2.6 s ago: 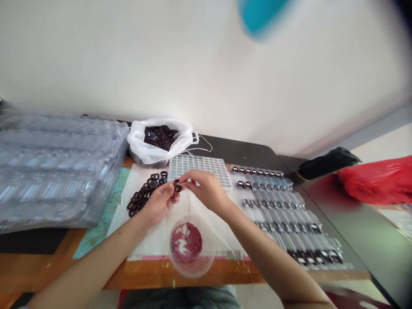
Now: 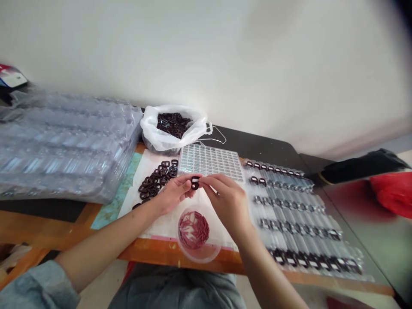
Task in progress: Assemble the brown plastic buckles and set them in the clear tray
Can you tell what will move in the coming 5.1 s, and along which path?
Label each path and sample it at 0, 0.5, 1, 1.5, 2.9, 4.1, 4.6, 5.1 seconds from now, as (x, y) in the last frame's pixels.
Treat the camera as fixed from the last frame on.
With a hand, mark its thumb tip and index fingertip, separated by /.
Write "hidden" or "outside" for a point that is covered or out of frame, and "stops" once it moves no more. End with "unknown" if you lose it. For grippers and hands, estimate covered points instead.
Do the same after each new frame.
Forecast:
brown plastic buckle: (195, 183) (193, 181) (193, 182) (193, 183) (194, 182) (281, 180) (271, 184) (269, 184)
left hand: (191, 182)/(201, 177) (190, 182)/(199, 174) (188, 182)/(199, 175) (189, 183)/(199, 176) (189, 183)/(198, 177) (196, 176)/(195, 182) (193, 176)/(192, 183) (196, 179)/(196, 187)
right hand: (204, 182)/(198, 184) (196, 182)/(193, 183) (196, 181)/(193, 182) (199, 180)/(194, 181) (210, 187)/(197, 179) (286, 186)/(282, 187) (280, 187)/(276, 187) (277, 187)/(274, 188)

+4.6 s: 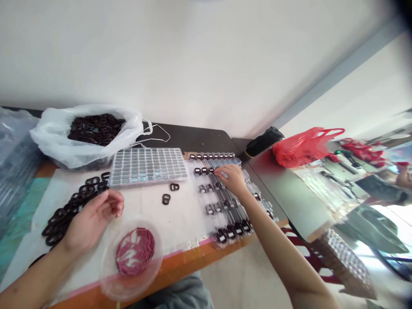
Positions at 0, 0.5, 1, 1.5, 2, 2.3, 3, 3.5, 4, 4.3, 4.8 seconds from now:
brown plastic buckle: hidden hidden hidden hidden hidden (99, 200) (113, 211) (106, 193) (100, 192) (100, 198) (102, 198)
left hand: (112, 193)/(118, 200) (112, 197)/(119, 205) (106, 286)/(123, 279) (39, 216)/(85, 226) (26, 204)/(75, 210) (89, 194)/(101, 188) (105, 216)/(130, 201) (95, 200)/(119, 187) (86, 197)/(115, 183) (82, 205)/(118, 190) (83, 205)/(119, 194)
right hand: (216, 172)/(215, 173) (214, 172)/(214, 173) (140, 191)/(139, 189) (96, 195)/(94, 196) (93, 193)/(91, 195) (102, 196)/(98, 190) (116, 200)/(108, 198) (158, 152)/(155, 152) (149, 154)/(149, 154) (108, 193)/(108, 197) (109, 192)/(108, 196)

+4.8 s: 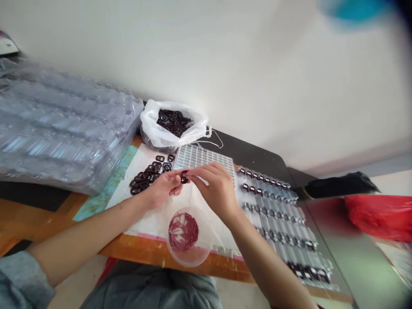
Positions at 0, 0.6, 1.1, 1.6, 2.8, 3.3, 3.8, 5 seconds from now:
brown plastic buckle: (185, 177) (183, 175) (184, 174) (184, 173) (194, 188) (194, 188) (193, 185) (286, 195)
left hand: (181, 177)/(191, 178) (179, 175)/(189, 169) (180, 174)/(187, 167) (179, 174)/(185, 167) (184, 190)/(196, 181) (186, 189)/(196, 181) (187, 188)/(195, 180) (191, 188)/(192, 186)
right hand: (191, 174)/(187, 177) (191, 182)/(181, 175) (187, 229)/(181, 228) (187, 226)/(180, 228) (198, 186)/(200, 188) (201, 186)/(195, 182) (201, 195)/(194, 188) (288, 203)/(286, 197)

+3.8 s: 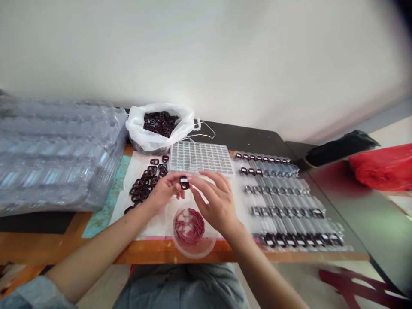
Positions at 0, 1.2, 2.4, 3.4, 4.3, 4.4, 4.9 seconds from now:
brown plastic buckle: (184, 182) (282, 171) hidden (267, 173) stops
brown plastic buckle: hidden hidden hidden (159, 169) (185, 176) (182, 177) (177, 170)
left hand: (181, 186)/(190, 176) (183, 185)/(188, 182) (155, 161)/(168, 173) unknown
right hand: (196, 189)/(187, 184) (288, 178)/(285, 173) (271, 170)/(265, 165) (164, 172)/(166, 176) (189, 174)/(186, 174) (185, 173)/(182, 172) (201, 143)/(199, 144)

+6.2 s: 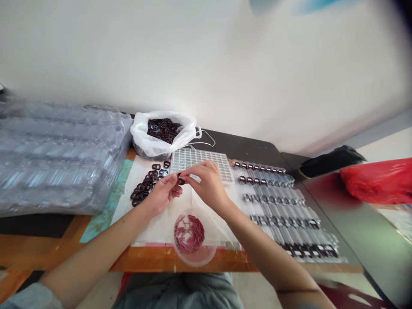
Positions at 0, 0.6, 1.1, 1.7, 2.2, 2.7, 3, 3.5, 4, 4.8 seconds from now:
brown plastic buckle: (181, 179) (180, 177) (180, 177) (181, 179) (184, 182) (188, 189) (188, 188) (189, 191) (189, 190) (188, 187)
left hand: (178, 175)/(182, 177) (176, 175)/(182, 173) (178, 171)/(182, 171) (178, 176)/(184, 173) (181, 178)/(187, 176) (183, 186)/(192, 181) (184, 186)/(193, 181) (186, 188)/(195, 182) (185, 186)/(193, 182) (185, 185)/(191, 182)
right hand: (182, 176)/(181, 176) (183, 187)/(178, 178) (186, 231)/(179, 231) (189, 227)/(182, 226) (196, 211)/(189, 211) (194, 188)/(194, 187) (196, 187)/(193, 187) (195, 188)/(192, 189) (197, 188)/(192, 186) (193, 198)/(190, 190)

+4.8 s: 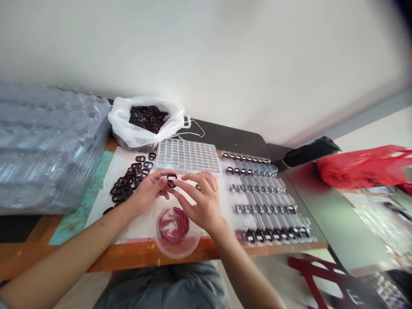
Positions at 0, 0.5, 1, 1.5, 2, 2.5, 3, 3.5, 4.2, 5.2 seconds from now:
brown plastic buckle: (172, 180) (196, 176) (270, 174) (257, 173) stops
brown plastic buckle: (199, 189) (199, 189) (199, 189) (199, 189) (199, 189) (199, 189) (202, 182) (167, 172) (161, 167) (167, 173)
left hand: (168, 177)/(176, 174) (169, 173)/(176, 169) (165, 166)/(172, 176) (165, 166)/(171, 176) (154, 161)/(168, 173) (147, 162)/(157, 171) (158, 169)/(162, 175) (168, 175)/(169, 166) (155, 165)/(164, 160) (163, 170)/(167, 177)
right hand: (177, 191)/(174, 182) (205, 182)/(199, 185) (275, 178)/(271, 178) (263, 175)/(261, 176) (267, 174)/(262, 173) (197, 195)/(197, 189) (208, 187)/(201, 183) (169, 170)/(170, 159) (184, 141)/(181, 142) (170, 169)/(165, 171)

